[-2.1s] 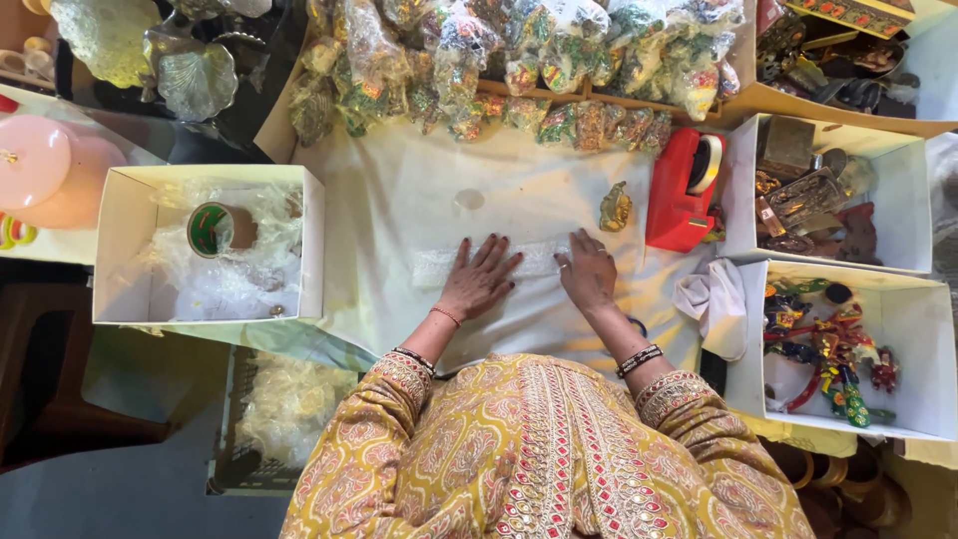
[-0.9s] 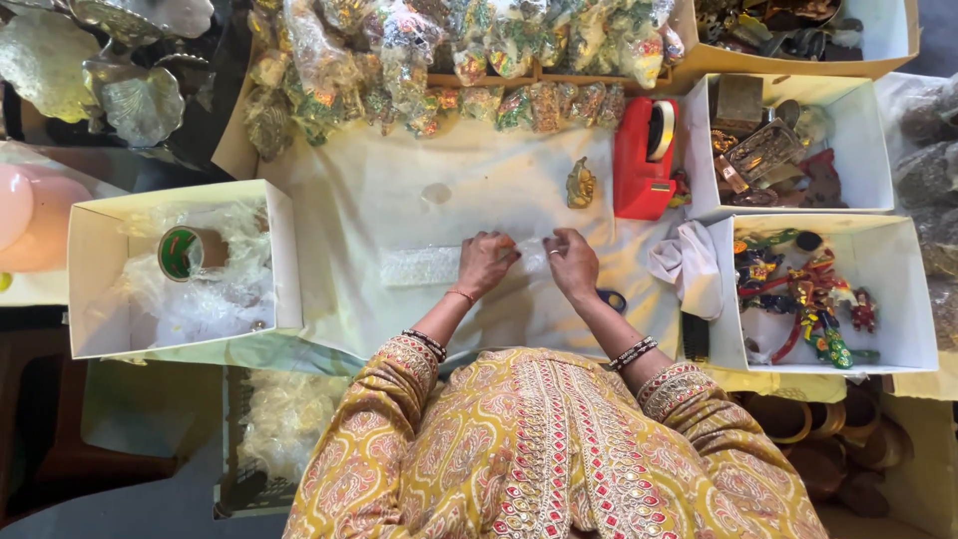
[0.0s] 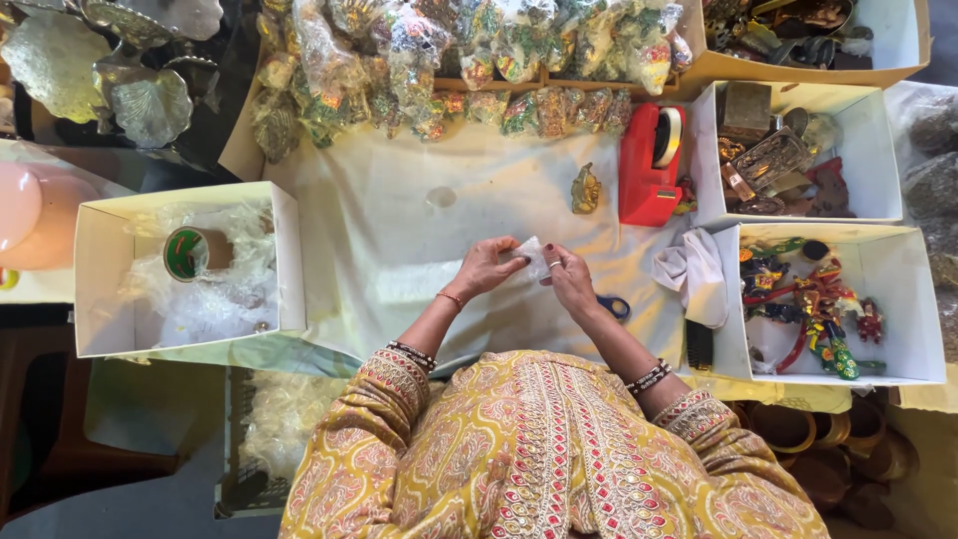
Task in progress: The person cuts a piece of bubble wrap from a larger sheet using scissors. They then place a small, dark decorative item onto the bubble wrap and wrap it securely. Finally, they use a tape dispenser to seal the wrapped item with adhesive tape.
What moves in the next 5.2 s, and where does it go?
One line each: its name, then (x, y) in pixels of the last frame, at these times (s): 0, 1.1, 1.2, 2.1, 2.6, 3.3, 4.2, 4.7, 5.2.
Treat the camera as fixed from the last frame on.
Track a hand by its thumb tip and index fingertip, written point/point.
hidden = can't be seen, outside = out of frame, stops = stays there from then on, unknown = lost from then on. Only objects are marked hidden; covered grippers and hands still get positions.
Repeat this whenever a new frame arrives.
clear bubble wrap sheet: (461, 279) (488, 290) (486, 290) (459, 279) (454, 275) (463, 288) (465, 294) (464, 296) (459, 300)
blue-handled scissors: (606, 304) (588, 298) (586, 298) (544, 295) (529, 299) (523, 293) (521, 290) (523, 288) (554, 291)
left hand: (525, 262)/(521, 251) (517, 261)/(512, 264) (517, 261)/(513, 264) (481, 240)/(489, 247) (477, 243)/(482, 248) (492, 266)/(497, 263) (493, 265)/(500, 266) (493, 266)/(500, 269) (481, 263)/(486, 260)
right hand: (544, 253)/(534, 251) (597, 326)/(611, 306) (596, 328)/(609, 304) (562, 327)/(542, 307) (547, 326)/(526, 310) (542, 319)/(521, 305) (534, 312)/(518, 306) (538, 314)/(522, 303) (575, 311)/(575, 284)

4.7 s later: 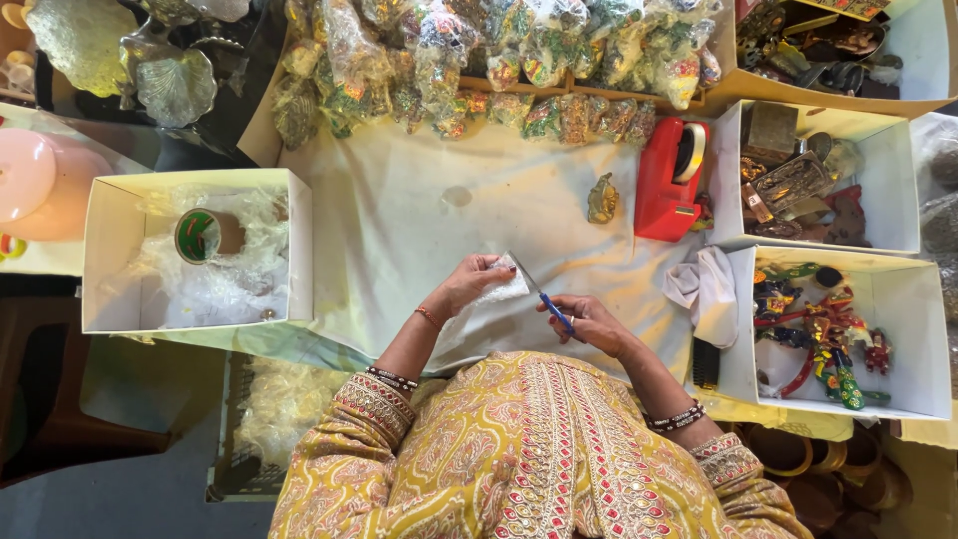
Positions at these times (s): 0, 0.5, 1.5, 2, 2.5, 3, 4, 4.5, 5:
clear bubble wrap sheet: (479, 298) (473, 301) (510, 313) (504, 314) (510, 314) (457, 301) (452, 286) (458, 292) (465, 303)
blue-handled scissors: (542, 295) (570, 300) (566, 313) (566, 313) (566, 313) (611, 297) (634, 292) stops
left hand: (511, 271)/(517, 274) (499, 267)/(503, 264) (451, 257)/(466, 251) (296, 218)/(262, 191) (505, 297)/(505, 282) (459, 271)/(458, 272) (447, 255)/(442, 255) (453, 260)/(449, 260) (462, 270)/(461, 272)
right hand: (552, 322)/(537, 310) (588, 322)/(590, 294) (577, 302)/(578, 307) (573, 302)/(576, 310) (554, 296)/(552, 283) (608, 308)/(613, 295) (621, 301)/(632, 287) (624, 301)/(638, 289) (592, 200)/(593, 179)

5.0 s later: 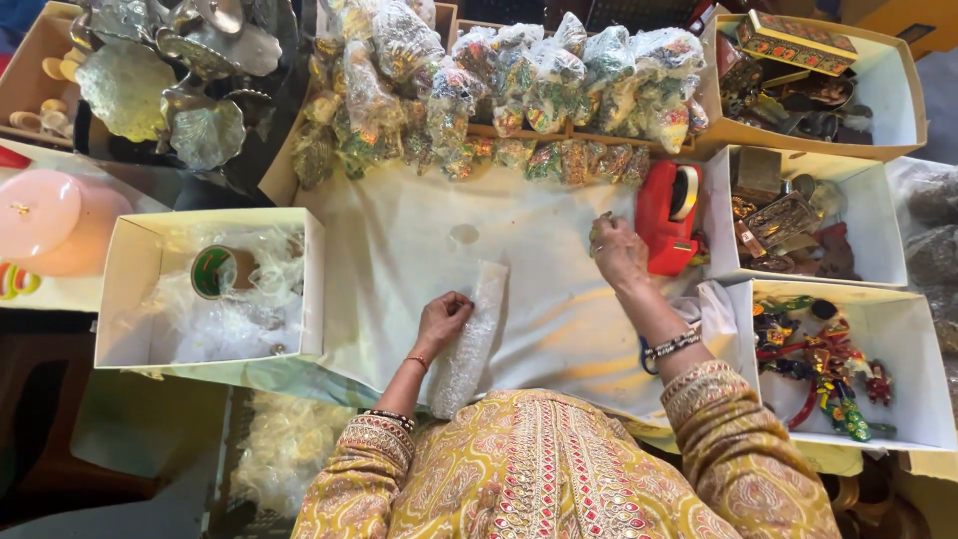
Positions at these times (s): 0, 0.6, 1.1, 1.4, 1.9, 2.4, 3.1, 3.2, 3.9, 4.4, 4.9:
clear bubble wrap sheet: (473, 338) (469, 337) (473, 323) (509, 310) (511, 306) (495, 307) (500, 302) (498, 302) (515, 297) stops
small golden figurine: (602, 232) (615, 201) (622, 207) stops
left hand: (471, 306)/(469, 308) (471, 306)/(469, 308) (487, 289)/(487, 292) (480, 278)/(481, 283) (493, 293)/(500, 289) (467, 281)/(478, 281) (493, 324)/(487, 287) (493, 323)/(485, 284) (494, 323)/(485, 284) (508, 334)/(499, 288) (522, 360)/(521, 310)
right hand: (596, 239)/(596, 219) (618, 201)/(620, 190) (491, 299)/(501, 288) (533, 295)/(530, 290) (546, 289)/(552, 276) (537, 291)/(533, 291) (498, 317)/(507, 297) (497, 326)/(512, 300) (608, 293)/(608, 291) (633, 291)/(638, 281) (518, 315)/(516, 286)

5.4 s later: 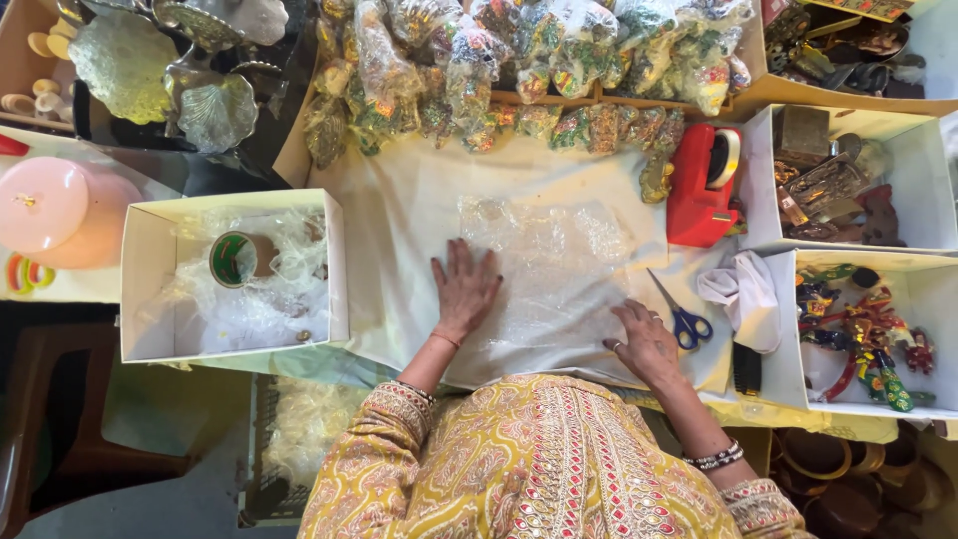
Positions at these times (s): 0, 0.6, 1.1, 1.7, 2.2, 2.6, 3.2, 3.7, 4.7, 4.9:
clear bubble wrap sheet: (539, 275) (520, 278) (513, 284) (498, 291) (504, 285) (514, 283) (518, 281) (513, 259) (519, 264) (519, 265)
left hand: (501, 281)/(491, 250) (453, 236)/(450, 206) (517, 296)/(517, 258) (453, 235)/(432, 203) (507, 309)/(498, 271) (507, 309)/(498, 273) (473, 282)/(480, 276) (395, 277)/(444, 256) (492, 276)/(479, 251) (493, 286)/(489, 249)
right hand: (605, 346)/(613, 309) (561, 307)/(568, 277) (525, 328)/(523, 286) (525, 327)/(524, 285) (530, 312)/(528, 274) (556, 277)/(564, 244) (541, 320)/(536, 313) (587, 247)/(569, 248) (543, 315)/(546, 277) (548, 319)/(548, 284)

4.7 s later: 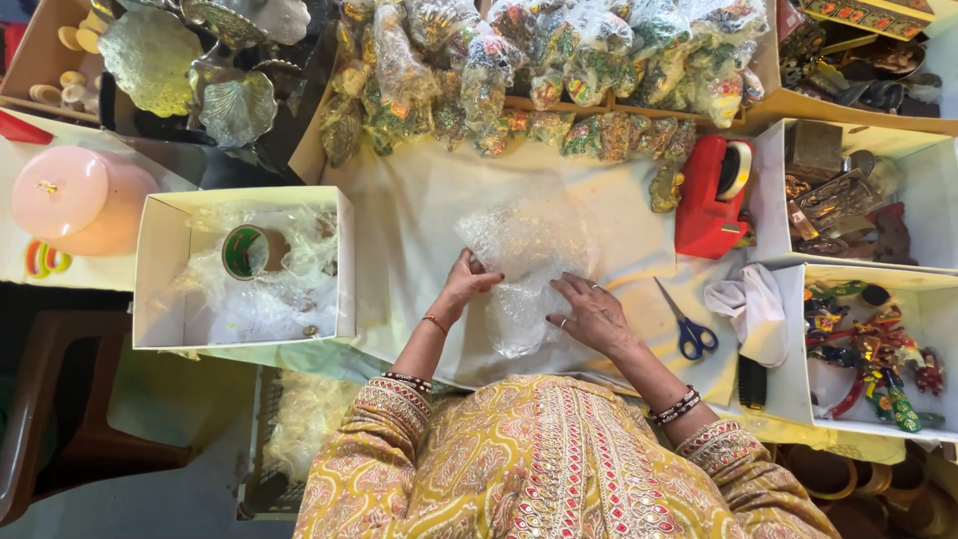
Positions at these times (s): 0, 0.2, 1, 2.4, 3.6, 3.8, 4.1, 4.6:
clear bubble wrap sheet: (527, 266) (527, 267) (522, 285) (505, 271) (486, 267) (481, 268) stops
blue-handled scissors: (686, 325) (686, 325) (686, 325) (686, 325) (690, 321) (691, 323) (687, 321) (650, 323)
left hand: (500, 278)/(487, 252) (499, 288)/(497, 251) (468, 282)/(455, 270) (413, 259)/(396, 235) (525, 258)/(502, 221) (530, 285)/(532, 246) (543, 307)/(537, 259) (551, 303)/(536, 250)
right hand: (549, 318)/(553, 281) (553, 322)/(555, 288) (597, 301)/(591, 290) (615, 280)/(604, 263) (690, 340)/(691, 323) (693, 350)/(696, 328) (688, 350)/(708, 327) (650, 349)/(646, 334)

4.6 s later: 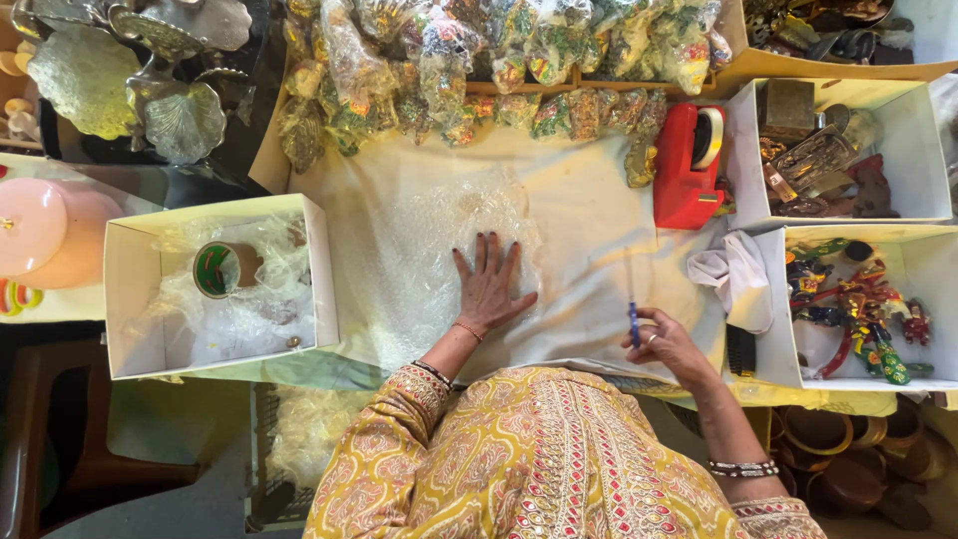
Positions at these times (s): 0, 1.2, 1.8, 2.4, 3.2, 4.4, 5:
clear bubble wrap sheet: (452, 266) (451, 272) (450, 273) (453, 273) (447, 277) stops
blue-handled scissors: (633, 307) (554, 333) (558, 327) (553, 317) (548, 304) (527, 278) (533, 253)
left hand: (533, 295)/(514, 243) (532, 307)/(523, 274) (535, 310)/(522, 273) (533, 298)/(519, 280) (525, 294)/(519, 294) (516, 304)/(508, 304) (514, 308)/(507, 309)
right hand: (637, 331)/(633, 316) (560, 360)/(564, 344) (562, 354)/(560, 340) (550, 345)/(565, 322) (552, 329)/(563, 309) (527, 305)/(545, 282) (533, 281)/(550, 268)

